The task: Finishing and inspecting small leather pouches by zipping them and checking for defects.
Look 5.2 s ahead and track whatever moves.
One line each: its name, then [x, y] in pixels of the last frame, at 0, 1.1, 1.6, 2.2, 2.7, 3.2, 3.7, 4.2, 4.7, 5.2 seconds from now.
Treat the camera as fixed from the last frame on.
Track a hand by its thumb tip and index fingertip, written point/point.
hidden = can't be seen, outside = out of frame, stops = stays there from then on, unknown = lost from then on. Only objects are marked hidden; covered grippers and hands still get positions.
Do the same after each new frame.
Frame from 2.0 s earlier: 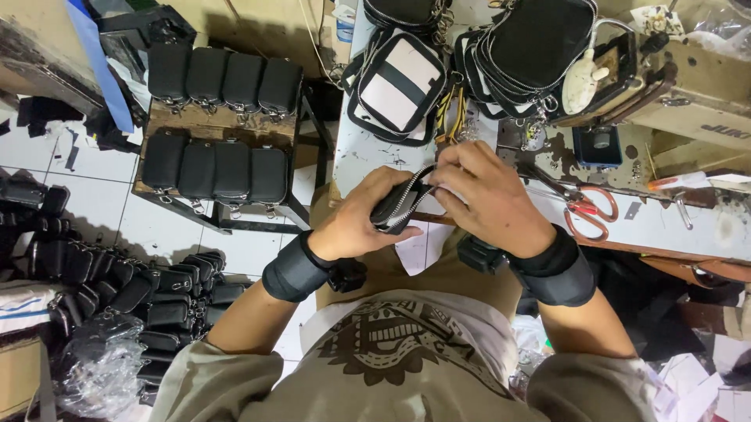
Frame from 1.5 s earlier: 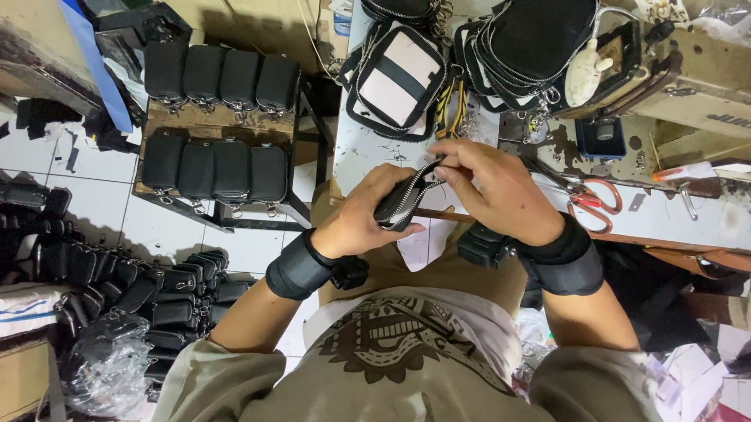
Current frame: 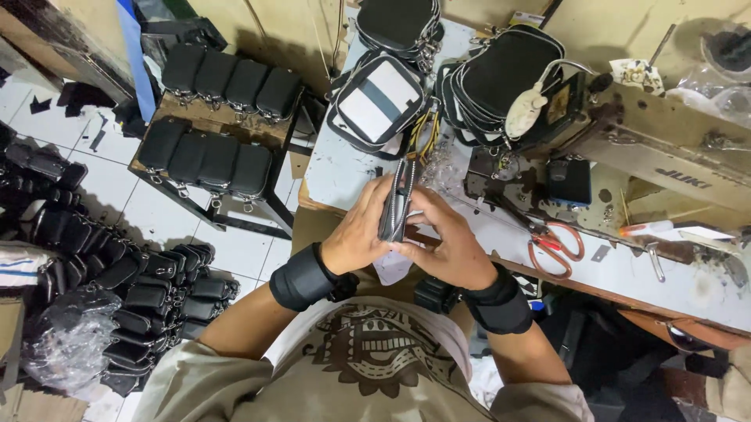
black leather zipper pouch: [397, 205] [386, 193] [389, 201] [404, 207] [393, 201] [381, 212] [373, 214] stops
small metal zipper slider: hidden hidden hidden hidden hidden hidden [403, 187] [396, 174] [398, 173] [402, 174]
left hand: [409, 235]/[401, 172] [407, 222]/[390, 173] [406, 225]/[394, 178] [419, 248]/[416, 185] [392, 188]/[393, 185] [395, 195]/[392, 171] [391, 191]/[394, 182] stops
right hand: [394, 244]/[403, 182] [450, 186]/[441, 180] [442, 181]/[439, 178] [418, 187]/[424, 188] [420, 187]/[423, 189] [413, 197]/[415, 197] [410, 190]/[409, 182] [399, 180]/[400, 168] [406, 178]/[401, 168] [406, 184]/[404, 170]

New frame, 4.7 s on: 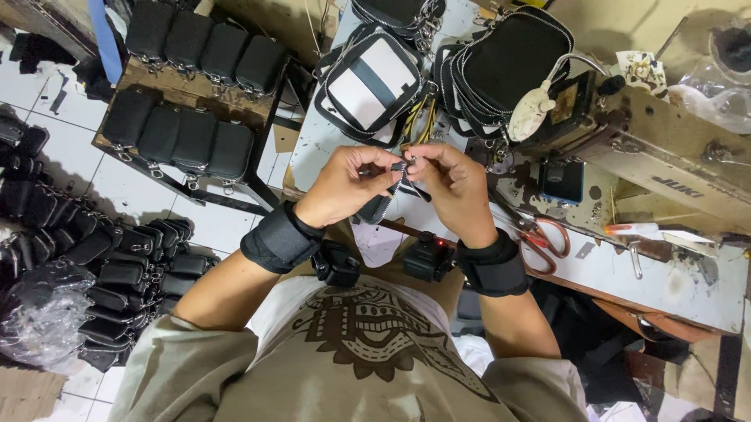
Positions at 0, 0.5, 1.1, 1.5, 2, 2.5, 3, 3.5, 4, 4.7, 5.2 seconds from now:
small metal zipper slider: [408, 156] [413, 157] [405, 157] [400, 156] [400, 157] [400, 166] [402, 170] [398, 175] [395, 178] hidden hidden
left hand: [398, 178]/[401, 164] [398, 176]/[401, 161] [397, 175]/[401, 163] [400, 177]/[403, 162] [393, 167]/[398, 161] [389, 164]/[389, 171] [392, 169]/[393, 174] [389, 170]/[392, 171] [392, 168]/[392, 174] [399, 176]/[395, 183] [381, 153]/[380, 164]
right hand: [417, 161]/[412, 150] [416, 168]/[415, 153] [412, 162]/[414, 153] [406, 162]/[404, 149] [408, 162]/[402, 149] [413, 168]/[410, 171] [412, 172]/[409, 171] [395, 180]/[405, 175] [395, 181]/[401, 183] [399, 180]/[403, 181] [453, 167]/[451, 164]

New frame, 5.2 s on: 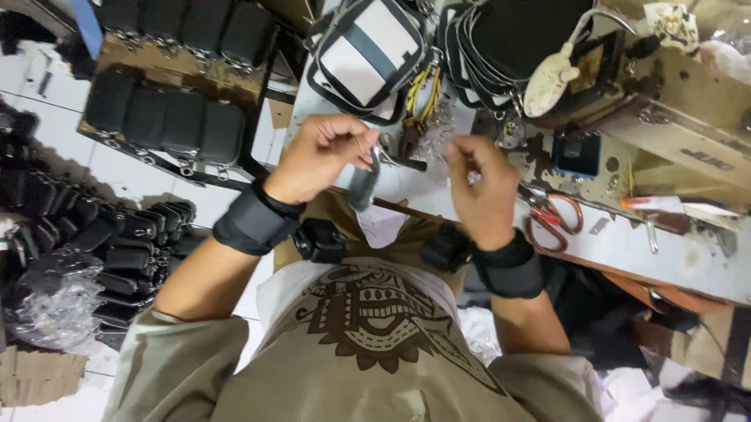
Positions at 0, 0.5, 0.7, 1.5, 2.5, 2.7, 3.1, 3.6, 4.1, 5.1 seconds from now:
black leather zipper pouch: [365, 182] [351, 177] [350, 178] [343, 185] [361, 174] [362, 173] [367, 164] [376, 175] [377, 182] [372, 163]
red-handled screwdriver: [536, 212] [536, 212] [540, 217] [500, 196] [481, 191] [481, 193] [482, 206] [504, 213] [496, 218] [485, 215]
small metal zipper slider: hidden [372, 150] [370, 149] [371, 157] hidden hidden hidden hidden hidden [372, 224]
left hand: [374, 135]/[374, 146] [368, 135]/[369, 144] [367, 134]/[368, 143] [368, 143]/[370, 151] [368, 113]/[366, 140] [377, 127]/[370, 140] [377, 161]/[363, 110] [384, 177]/[381, 116] [384, 167]/[394, 137] [378, 177]/[381, 108]
right hand: [452, 148]/[451, 145] [460, 172]/[459, 166] [466, 179]/[470, 181] [422, 164]/[393, 159] [361, 190]/[398, 193] [361, 191]/[396, 198] [370, 188]/[400, 195] [378, 198]/[412, 207] [376, 195]/[405, 204] [368, 214]/[398, 217]

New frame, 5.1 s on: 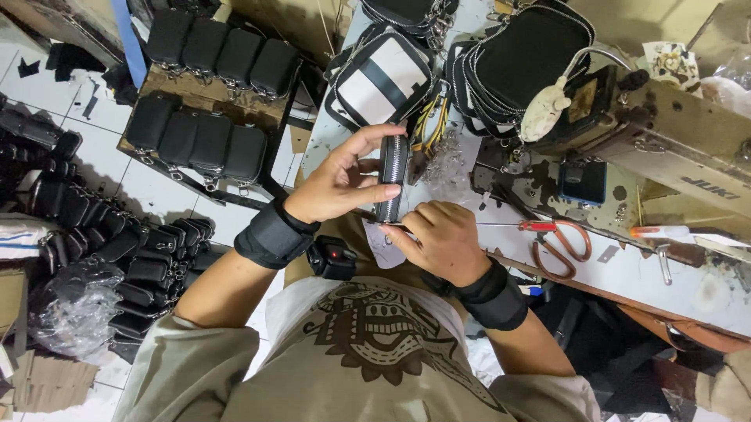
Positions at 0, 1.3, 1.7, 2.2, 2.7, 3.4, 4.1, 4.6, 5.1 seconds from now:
black leather zipper pouch: [391, 178] [394, 177] [393, 178] [394, 178] [394, 178] [385, 174] [387, 165] [375, 168] [380, 167]
red-handled screwdriver: [495, 224] [490, 225] [488, 224] [493, 225] [488, 225] [495, 234] [481, 237] [506, 214] [500, 253]
small metal zipper slider: [388, 236] [387, 239] [386, 241] hidden hidden hidden hidden [395, 203] [401, 196]
left hand: [396, 191]/[400, 128] [400, 191]/[401, 122] [398, 190]/[401, 122] [398, 206]/[399, 122] [401, 210]/[402, 123] [401, 182]/[392, 116] [408, 203]/[392, 132] [382, 144]/[380, 127] [389, 132]/[383, 127]
right hand: [385, 226]/[413, 230] [386, 226]/[410, 226] [384, 227]/[409, 225] [385, 233]/[408, 230] [384, 229]/[406, 226] [376, 234]/[406, 225] [397, 209]/[412, 194] [431, 180]/[431, 172] [407, 210]/[403, 209]

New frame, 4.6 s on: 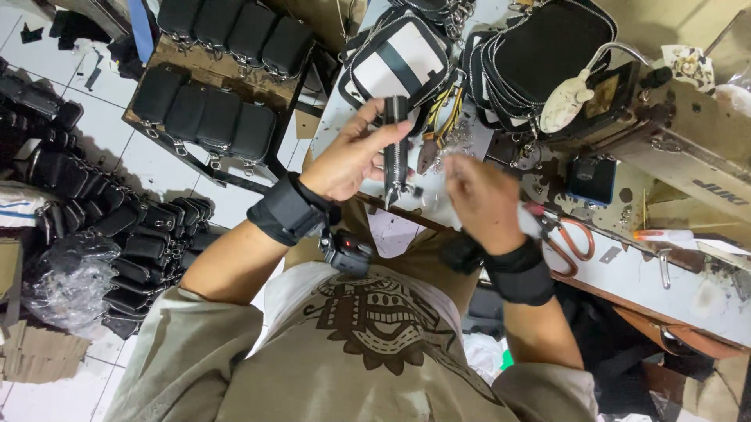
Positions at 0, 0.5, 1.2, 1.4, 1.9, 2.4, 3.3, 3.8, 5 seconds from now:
black leather zipper pouch: [395, 152] [401, 152] [405, 153] [407, 154] [407, 127] [411, 151] [405, 158] [414, 159] [462, 162]
red-handled screwdriver: [523, 207] [518, 246] [537, 215] [548, 212] [563, 239] [567, 231] hidden hidden [553, 241]
left hand: [406, 127]/[402, 111] [413, 116]/[404, 113] [419, 124]/[411, 118] [418, 129]/[410, 122] [421, 136]/[418, 61] [420, 177]/[428, 98] [426, 165]/[432, 108] [426, 164]/[435, 114] [426, 196]/[441, 153]
right hand: [449, 169]/[449, 161] [425, 197]/[421, 195] [430, 183]/[426, 182] [407, 187]/[433, 192] [448, 189]/[459, 196] [457, 187]/[465, 199] [501, 189]/[498, 180] [454, 195]/[481, 148] [414, 194]/[525, 133]

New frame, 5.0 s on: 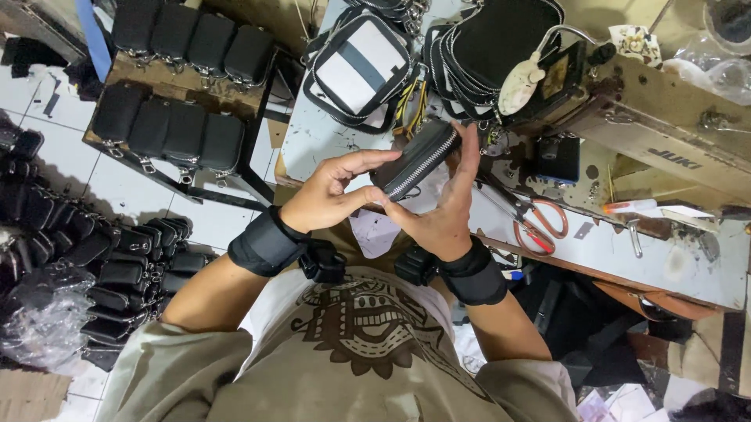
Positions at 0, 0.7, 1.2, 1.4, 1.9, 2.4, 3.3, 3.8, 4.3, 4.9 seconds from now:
black leather zipper pouch: [418, 161] [404, 168] [393, 187] [382, 198] [377, 203] [380, 199] [354, 174] [345, 166] [338, 134] [345, 130]
left hand: [386, 198]/[397, 154] [387, 218]/[399, 146] [379, 226]/[394, 166] [388, 215]/[395, 160] [390, 185]/[391, 180] [394, 177]/[395, 180] [353, 147]/[352, 146] [342, 141]/[339, 139] [336, 120]/[334, 121] [339, 105]/[335, 99]
right hand: [377, 197]/[473, 127] [402, 218]/[457, 134] [397, 189]/[403, 180] [384, 194]/[389, 186] [394, 188]/[400, 153] [398, 177]/[397, 171] [448, 203]/[450, 195] [445, 206]/[446, 197] [436, 199]/[437, 191] [450, 178]/[452, 174]

